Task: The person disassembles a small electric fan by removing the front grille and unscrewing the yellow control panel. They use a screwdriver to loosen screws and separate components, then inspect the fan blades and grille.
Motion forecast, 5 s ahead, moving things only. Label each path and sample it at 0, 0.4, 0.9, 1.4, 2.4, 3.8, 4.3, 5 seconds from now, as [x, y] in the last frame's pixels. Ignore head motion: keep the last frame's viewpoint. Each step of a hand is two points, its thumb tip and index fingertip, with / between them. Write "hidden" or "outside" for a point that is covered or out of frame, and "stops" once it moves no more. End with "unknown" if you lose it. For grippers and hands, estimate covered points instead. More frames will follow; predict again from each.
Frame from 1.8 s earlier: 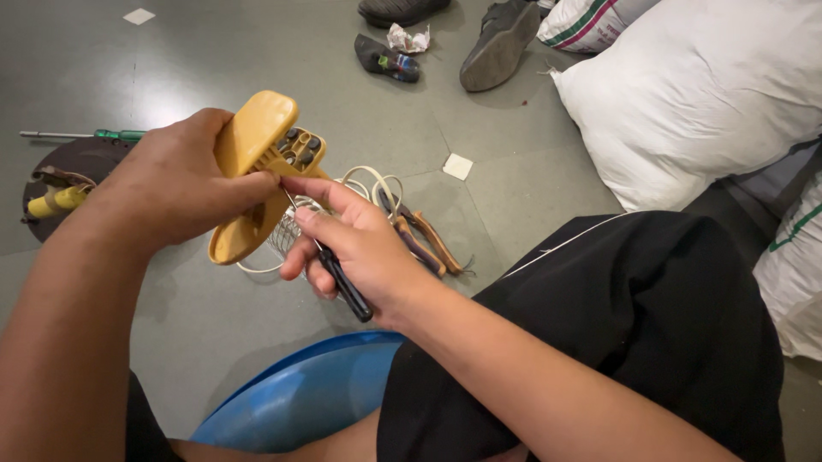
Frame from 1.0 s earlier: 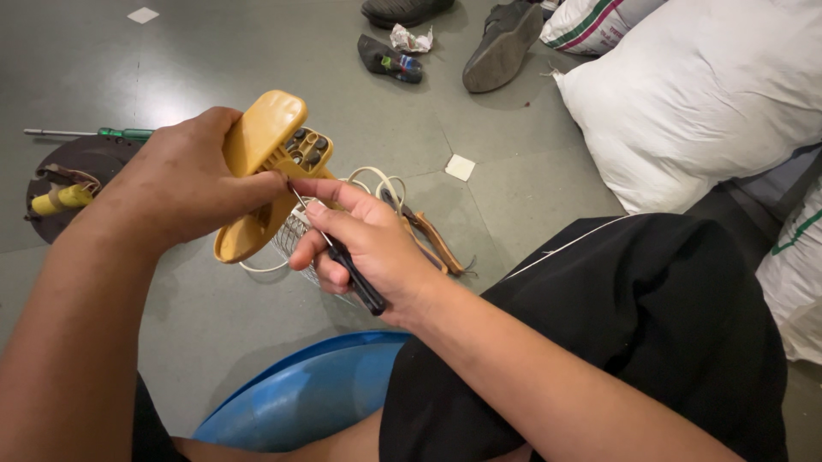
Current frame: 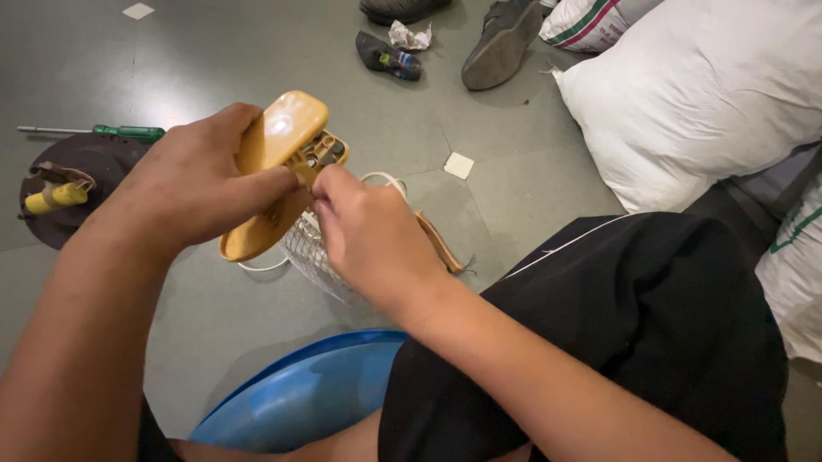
small white fan with yellow clip base: [293, 205] [305, 210] [309, 214] [305, 213] [308, 210] [309, 208] [306, 209] [312, 212]
black-handled screwdriver: [363, 263] [374, 270] [375, 269] [371, 259] [356, 214] [356, 205] [357, 203] [371, 227]
left hand: [290, 181]/[254, 122] [302, 197]/[267, 114] [315, 201]/[273, 105] [310, 196]/[265, 124] [315, 174]/[252, 124] [319, 142]/[259, 122] [316, 142]/[259, 123] [319, 147]/[262, 132]
right hand: [316, 206]/[320, 200] [329, 198]/[328, 205] [324, 196]/[335, 207] [348, 246]/[326, 188] [358, 223]/[368, 209] [372, 216]/[378, 216] [364, 227]/[362, 197] [381, 219]/[366, 234]

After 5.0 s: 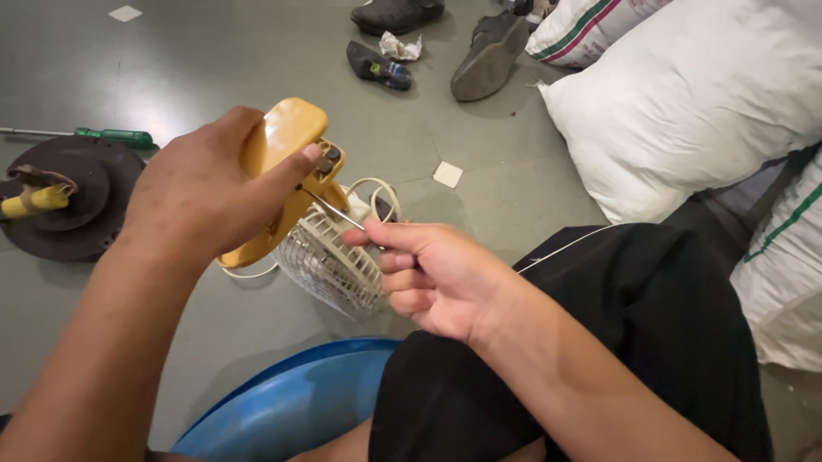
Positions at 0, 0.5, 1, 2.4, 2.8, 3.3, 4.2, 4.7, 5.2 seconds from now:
small white fan with yellow clip base: [306, 216] [304, 206] [303, 206] [306, 212] [307, 211] [308, 211] [312, 214] [309, 211] [333, 220]
black-handled screwdriver: [365, 231] [368, 212] [362, 221] [353, 216] [372, 244] [348, 218] [369, 232] [354, 221] [375, 222]
left hand: [314, 151]/[257, 135] [303, 147]/[247, 133] [312, 147]/[257, 132] [320, 157]/[266, 129] [321, 159]/[264, 131] [323, 161]/[267, 128] [325, 167]/[272, 125] [319, 164]/[267, 121] [354, 170]/[293, 147]
right hand: [374, 223]/[359, 238] [373, 231]/[374, 202] [359, 231]/[389, 243] [358, 219]/[378, 257] [364, 236]/[372, 256] [350, 242]/[362, 229] [377, 231]/[375, 236] [353, 243]/[367, 228] [378, 233]/[397, 244]

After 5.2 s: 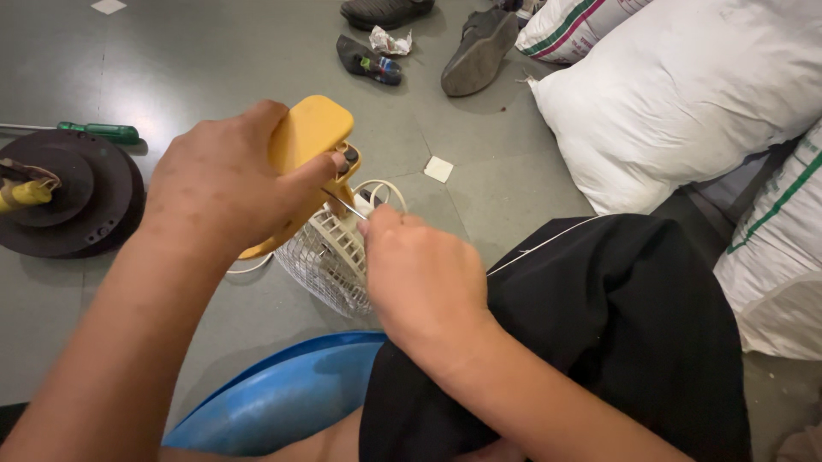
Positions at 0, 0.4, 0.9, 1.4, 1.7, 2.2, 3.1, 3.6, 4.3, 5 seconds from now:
small white fan with yellow clip base: [319, 216] [329, 218] [307, 211] [299, 211] [308, 209] [306, 207] [295, 206] [305, 216] stops
black-handled screwdriver: [361, 217] [355, 233] [360, 235] [354, 219] [356, 224] [360, 233] [354, 214] [353, 246] [374, 215] [359, 240]
left hand: [339, 164]/[277, 141] [351, 170]/[295, 129] [285, 130]/[269, 114] [286, 140]/[265, 132] [304, 139]/[282, 124] [276, 112]/[255, 174] [265, 110]/[278, 173] [289, 126]/[263, 190] [284, 118]/[274, 168] [296, 124]/[279, 176]
right hand: [364, 228]/[383, 240] [357, 228]/[381, 271] [358, 236]/[360, 248] [355, 230]/[376, 236] [356, 222]/[367, 264] [360, 228]/[388, 258] [360, 225]/[383, 243] [356, 244]/[387, 283] [379, 229]/[396, 233] [367, 238]/[398, 275]

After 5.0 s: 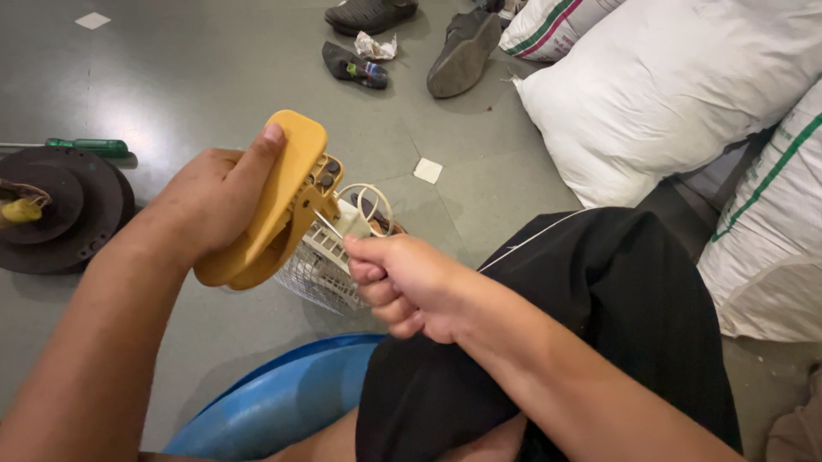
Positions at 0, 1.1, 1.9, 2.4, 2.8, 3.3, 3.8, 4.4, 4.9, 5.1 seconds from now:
small white fan with yellow clip base: [298, 218] [276, 260] [107, 383] [111, 247] [65, 197] [86, 210] [44, 194] [12, 187] [48, 199] [72, 191]
black-handled screwdriver: [344, 240] [474, 175] hidden hidden hidden hidden outside hidden outside outside
left hand: [276, 130]/[265, 181] outside/[132, 277] unknown
right hand: [353, 238]/[383, 272] [384, 214]/[424, 133] unknown

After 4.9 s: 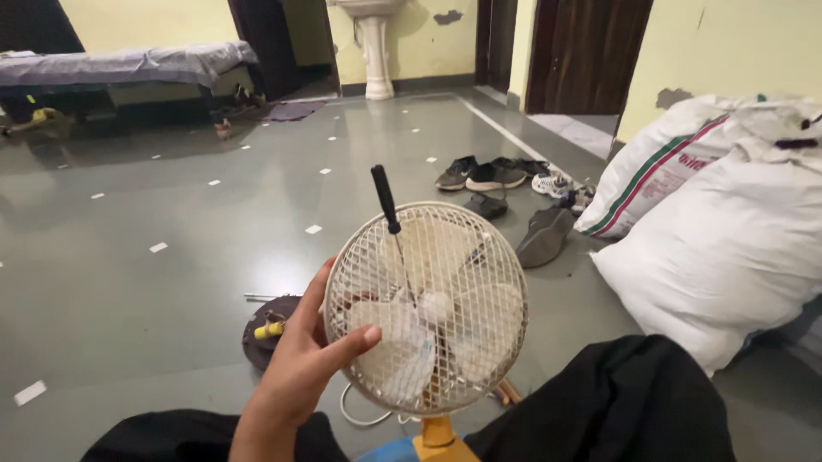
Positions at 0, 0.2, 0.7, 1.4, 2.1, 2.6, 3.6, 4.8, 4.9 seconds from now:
small white fan with yellow clip base: [428, 323] [427, 322] [418, 337] [432, 334] [412, 329] [393, 329] [340, 345] [333, 332] [338, 332]
black-handled screwdriver: [394, 230] [394, 228] [397, 228] [411, 124] [393, 169] [489, 152] [377, 215] [357, 365] [370, 342]
left hand: [376, 334]/[345, 262] [376, 329]/[344, 259] [376, 337]/[343, 260] [379, 340]/[350, 265] [361, 334]/[330, 268] [323, 345]/[310, 282] [240, 334]/[278, 309] [257, 329]/[275, 313] [266, 328]/[277, 315]
right hand: [426, 199]/[433, 184] [479, 188]/[482, 170] [377, 243]/[403, 185] [396, 101]/[423, 50] [373, 154]/[385, 118] [500, 118]/[524, 91] [387, 191]/[397, 174] [343, 366]/[350, 344] [352, 347]/[363, 328]

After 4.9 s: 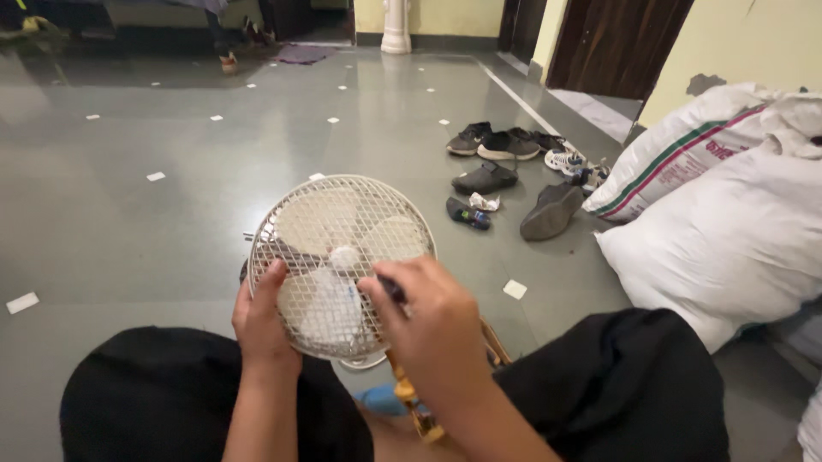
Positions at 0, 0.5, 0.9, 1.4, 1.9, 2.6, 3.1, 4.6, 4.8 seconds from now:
small white fan with yellow clip base: [343, 277] [352, 281] [355, 271] [358, 281] [360, 283] [359, 279] [359, 272] [365, 254] [353, 283]
black-handled screwdriver: [383, 284] [397, 278] [371, 330] [426, 275] [427, 272] [423, 292] [376, 311] [346, 285] [347, 258]
left hand: [272, 264]/[282, 253] [277, 261]/[299, 250] [283, 255]/[303, 248] [282, 265]/[301, 255] [284, 267]/[301, 254] [286, 265]/[301, 255] [290, 265]/[303, 253] stops
right hand: [365, 285]/[377, 269] [400, 287]/[401, 271] [385, 343]/[373, 320] [427, 276]/[437, 270] [425, 272]/[432, 266] [418, 291]/[425, 286] [366, 317]/[371, 297] [334, 294]/[340, 277] [337, 251]/[348, 253]

